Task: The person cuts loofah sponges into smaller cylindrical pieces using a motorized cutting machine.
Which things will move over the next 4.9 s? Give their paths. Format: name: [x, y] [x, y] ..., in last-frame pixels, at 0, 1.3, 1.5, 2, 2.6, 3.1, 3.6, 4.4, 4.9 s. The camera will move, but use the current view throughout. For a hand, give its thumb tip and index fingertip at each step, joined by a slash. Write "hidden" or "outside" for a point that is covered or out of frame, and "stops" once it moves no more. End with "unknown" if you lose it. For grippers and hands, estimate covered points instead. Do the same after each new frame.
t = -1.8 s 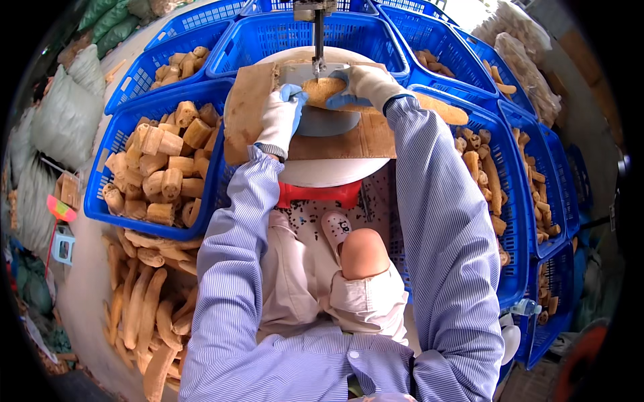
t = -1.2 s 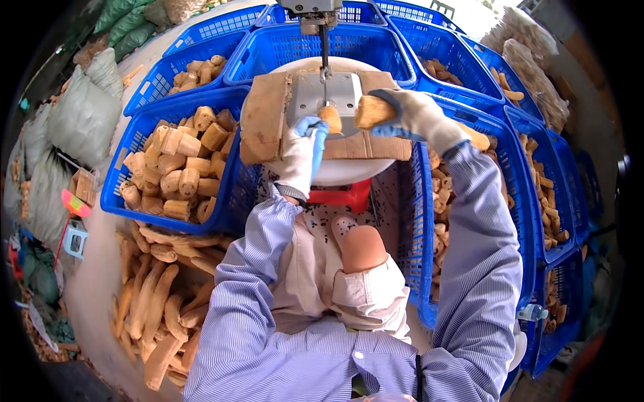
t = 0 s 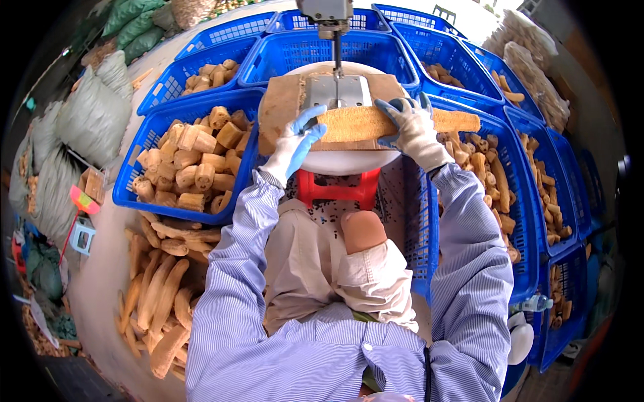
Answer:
thick dried loofah: [387, 123] [370, 103] [365, 102] [388, 95] [377, 119] [358, 108] [359, 102] [369, 96] [361, 135]
left hand: [328, 134]/[323, 109] [316, 112]/[314, 92] [315, 102]/[312, 90] [290, 81]/[286, 86] [332, 123]/[323, 101] [315, 116]/[310, 99] [309, 116]/[312, 92] [305, 79]/[303, 85] [306, 132]/[290, 108]
right hand: [385, 141]/[379, 103] [359, 119]/[355, 86] [356, 117]/[357, 83] [358, 101]/[362, 80] [359, 141]/[352, 98] [366, 125]/[358, 93] [357, 120]/[355, 87] [359, 93]/[371, 87] [358, 155]/[351, 111]

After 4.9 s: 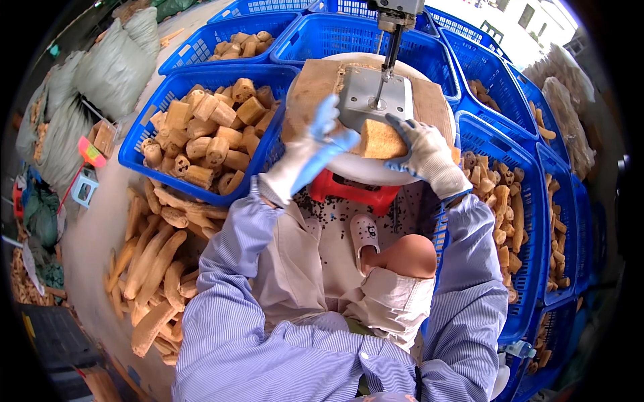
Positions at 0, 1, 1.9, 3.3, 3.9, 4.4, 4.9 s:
thick dried loofah: [397, 143] [340, 101] [343, 129] [444, 48] hidden hidden hidden
long dried loofah: hidden hidden hidden hidden [204, 310] [209, 308] [158, 223]
small loofah tip: hidden hidden [399, 108] [359, 47] hidden hidden hidden
left hand: [342, 130]/[327, 98] [305, 91]/[304, 82] [312, 141]/[338, 149] [391, 191]/[404, 196] [243, 226]/[221, 228] [251, 255]/[234, 257] [210, 237]/[194, 213]
right hand: [390, 164]/[392, 115] [385, 113]/[391, 99] [455, 202]/[454, 186] [465, 116]/[471, 106] [373, 205]/[369, 185] [370, 205]/[367, 186] [335, 225]/[340, 180]

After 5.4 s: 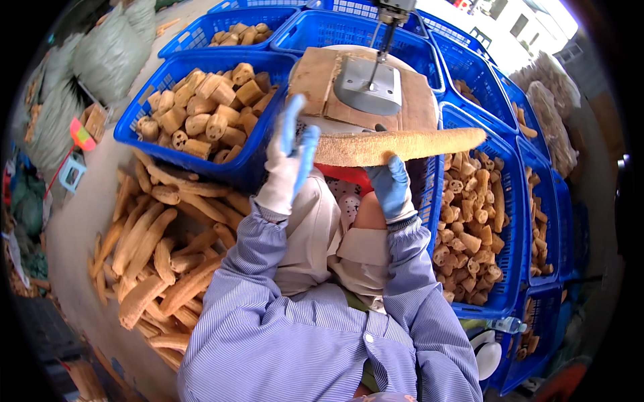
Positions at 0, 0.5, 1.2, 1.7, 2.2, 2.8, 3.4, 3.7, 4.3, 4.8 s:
long dried loofah: [392, 146] [426, 132] [398, 108] [380, 93] [383, 82] [380, 74] [356, 62] [356, 79] [427, 118] [431, 126]
tapered loofah half: hidden hidden hidden hidden hidden hidden [402, 91] [402, 127] [542, 166] [600, 199]
left hand: [326, 133]/[310, 102] [323, 137]/[327, 114] [309, 114]/[317, 91] [303, 96]/[314, 75] [316, 75]/[314, 63] [314, 56]/[313, 58] [305, 55]/[306, 57] [298, 93]/[296, 74] [354, 135]/[345, 122] [363, 137]/[364, 108]
right hand: [397, 158]/[379, 131] [397, 156]/[390, 132] [369, 157]/[369, 138] [384, 124]/[392, 96] [380, 112]/[388, 88] [379, 98]/[392, 85] [381, 94]/[393, 84] [378, 145]/[390, 102] [426, 115]/[428, 97] [573, 240]/[583, 245]

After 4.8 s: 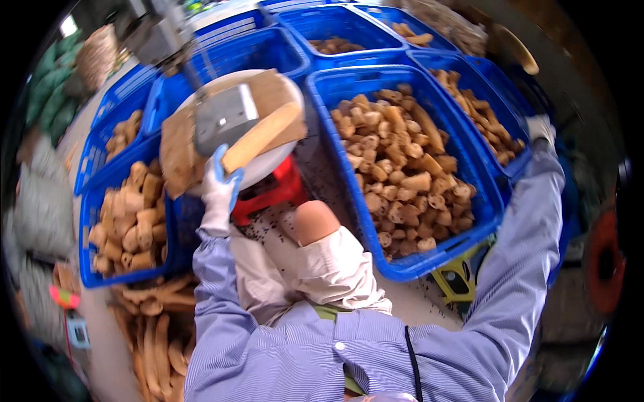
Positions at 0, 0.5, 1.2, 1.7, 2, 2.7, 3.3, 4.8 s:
long dried loofah: [262, 136] [235, 143] [222, 138] [216, 130] [215, 127] [214, 123] [204, 124] hidden
left hand: [239, 174]/[221, 150] [214, 176]/[199, 149] [194, 158]/[185, 140] [191, 148]/[187, 136] [187, 142]/[185, 131] [181, 125]/[183, 132] [178, 123]/[181, 133] [209, 295]/[205, 298]
right hand: [513, 107]/[527, 103] [299, 139]/[291, 98] [249, 137]/[245, 114] [242, 127]/[240, 108] [238, 124]/[241, 106] [230, 112]/[244, 110] [235, 110]/[242, 107] [334, 108]/[332, 92]

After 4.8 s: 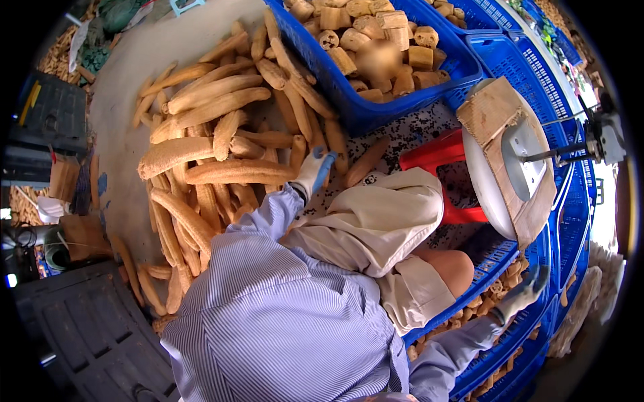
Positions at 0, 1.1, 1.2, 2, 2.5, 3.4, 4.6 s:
slender dried loofah: [299, 153] [318, 112] [328, 112] [522, 210] [532, 216] [541, 205] [532, 218]
left hand: [335, 154]/[324, 145] [346, 165]/[342, 146] [354, 171]/[352, 150] [477, 151]/[490, 130] [512, 165]/[511, 156] [519, 141]/[520, 132] [510, 166]/[515, 160]
right hand: [535, 273]/[545, 267] [390, 190]/[409, 139] [384, 186]/[401, 134] [548, 277]/[541, 262] [505, 190]/[528, 175] [525, 174]/[538, 171] [518, 219]/[537, 204]

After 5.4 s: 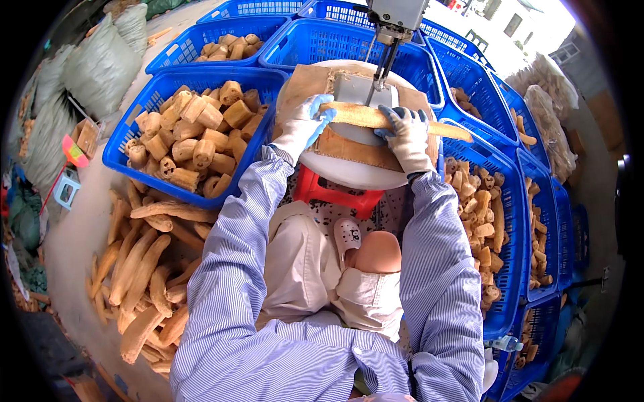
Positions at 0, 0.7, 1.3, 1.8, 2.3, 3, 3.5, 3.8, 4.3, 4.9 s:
slender dried loofah: [392, 121] [400, 114] [416, 127] [376, 135] [362, 125] [357, 111] [333, 98] [354, 117] [370, 116] [485, 179]
cylindrical loofah segment: hidden hidden [338, 116] [318, 167] [285, 165] [309, 135] [309, 137] [334, 193] [394, 176] [464, 226]
thin loofah end piece: hidden hidden hidden hidden hidden hidden [392, 117] [382, 161] [393, 164] [408, 169]
left hand: [335, 113]/[331, 100] [335, 81]/[334, 78] [327, 88]/[327, 84] [340, 134]/[337, 118] [306, 131]/[305, 108] [327, 101]/[323, 95] [321, 99]/[315, 93] [327, 134]/[339, 133] [362, 138]/[362, 134] [384, 164]/[383, 147]
right hand: [379, 132]/[381, 108] [380, 118]/[391, 105] [385, 129]/[387, 107] [392, 155]/[395, 125] [379, 141]/[383, 118] [375, 124]/[383, 107] [382, 128]/[389, 109] [370, 176]/[375, 141] [409, 204]/[434, 149] [469, 237]/[533, 183]

